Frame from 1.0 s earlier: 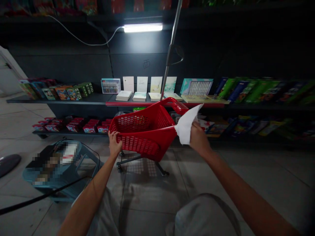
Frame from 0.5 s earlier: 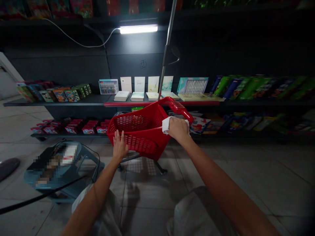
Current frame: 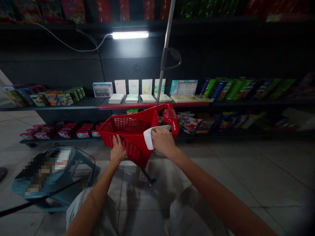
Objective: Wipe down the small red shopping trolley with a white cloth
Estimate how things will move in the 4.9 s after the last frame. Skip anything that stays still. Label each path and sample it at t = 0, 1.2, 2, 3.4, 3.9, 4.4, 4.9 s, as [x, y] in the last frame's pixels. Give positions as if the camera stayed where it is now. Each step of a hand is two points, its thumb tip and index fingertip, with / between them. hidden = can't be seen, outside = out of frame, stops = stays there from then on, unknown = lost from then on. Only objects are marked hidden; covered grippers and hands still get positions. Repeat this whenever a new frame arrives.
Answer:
small red shopping trolley: [137, 133] [136, 131] [133, 133] [132, 134] [131, 135] [131, 135] [128, 136]
white cloth: [150, 137] [142, 141] [158, 128] [126, 134] [148, 118] stops
left hand: [127, 145]/[118, 135] [142, 149]/[136, 136] [130, 149]/[125, 135] [127, 149]/[118, 136] unknown
right hand: [152, 137]/[152, 135] [146, 150]/[142, 149] [160, 132]/[155, 125] [132, 135]/[126, 134] [152, 122]/[151, 120] [153, 119]/[152, 118] [155, 122]/[152, 123]

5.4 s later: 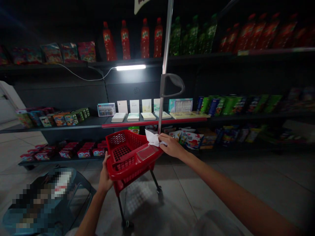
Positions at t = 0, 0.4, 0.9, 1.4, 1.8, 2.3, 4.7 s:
small red shopping trolley: [131, 157] [129, 159] [133, 159] [136, 159] [138, 159] [139, 161] [144, 155]
white cloth: [153, 138] [152, 142] [153, 148] [154, 149] [152, 151] [153, 154] [152, 157]
left hand: [118, 169]/[110, 155] [114, 168]/[104, 155] [111, 167]/[108, 160] [124, 161]/[125, 151] [133, 156]/[134, 152] [127, 155]/[130, 152] [123, 155]/[123, 162]
right hand: [162, 144]/[158, 144] [161, 147]/[158, 149] [162, 152]/[156, 152] [162, 153]/[156, 151] [160, 157]/[153, 154] [167, 168]/[158, 163] [154, 160]/[150, 152]

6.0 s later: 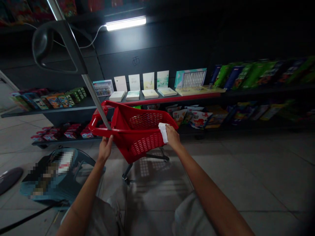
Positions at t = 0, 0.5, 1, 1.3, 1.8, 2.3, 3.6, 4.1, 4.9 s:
small red shopping trolley: [138, 133] [137, 131] [136, 131] [136, 130] [134, 129] stops
white cloth: [163, 132] [160, 130] [138, 132] [152, 130] [157, 130] [140, 129] [144, 128] [160, 132] [142, 130]
left hand: [112, 136]/[112, 133] [121, 141]/[116, 137] [125, 142]/[114, 134] [122, 141]/[113, 135] [119, 140]/[112, 136] [119, 140]/[111, 137] [117, 141]/[110, 139] stops
right hand: [167, 131]/[164, 126] [163, 132]/[160, 128] [141, 133]/[137, 130] [155, 131]/[151, 128] [159, 131]/[155, 128] [142, 134]/[138, 129] [137, 138]/[142, 131] [163, 133]/[159, 128] [144, 135]/[141, 132]

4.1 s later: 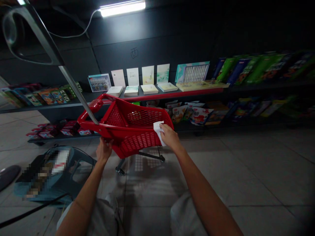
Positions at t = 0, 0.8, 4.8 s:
small red shopping trolley: [130, 128] [130, 128] [136, 129]
white cloth: [159, 130] [140, 129] [138, 144]
left hand: [113, 140]/[106, 137] [114, 142]/[107, 139] [120, 144]/[116, 139]
right hand: [163, 132]/[159, 127] [143, 134]/[139, 131] [136, 144]/[139, 142]

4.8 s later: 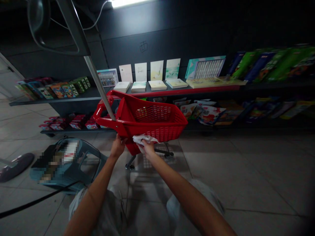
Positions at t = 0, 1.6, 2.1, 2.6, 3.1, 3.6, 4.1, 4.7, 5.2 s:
small red shopping trolley: [143, 125] [140, 123] [137, 122] [136, 124] [135, 124] [133, 124] [131, 124] [132, 125] [134, 125]
white cloth: [144, 140] [184, 132] [145, 136] [170, 124] [184, 122] [158, 125] [172, 128] [157, 125] [153, 126]
left hand: [126, 139]/[122, 134] [124, 137]/[121, 134] [121, 137]/[118, 133] [123, 134]/[115, 132] [119, 134]/[112, 133] [115, 134]/[109, 131] [112, 134]/[106, 132] [115, 135]/[108, 133] [117, 137]/[109, 132]
right hand: [142, 140]/[145, 138] [183, 132]/[186, 132] [147, 137]/[148, 135] [171, 125]/[175, 120] [181, 124]/[184, 119] [157, 132]/[156, 125] [177, 133]/[170, 130] [162, 133]/[156, 126] [158, 132]/[153, 126]

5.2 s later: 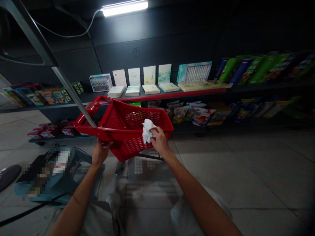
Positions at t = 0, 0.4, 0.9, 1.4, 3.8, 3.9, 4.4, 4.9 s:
white cloth: [148, 130] [157, 130] [144, 127] [160, 126] hidden [152, 129] [143, 128] [144, 130]
left hand: [112, 143]/[104, 138] [114, 144]/[106, 136] [117, 143]/[108, 136] [118, 141]/[108, 136] [116, 143]/[114, 138] [117, 144]/[114, 138] [117, 145]/[117, 143] [118, 145]/[115, 141]
right hand: [153, 137]/[148, 130] [159, 136]/[157, 129] [144, 140]/[141, 133] [163, 134]/[160, 129] unknown

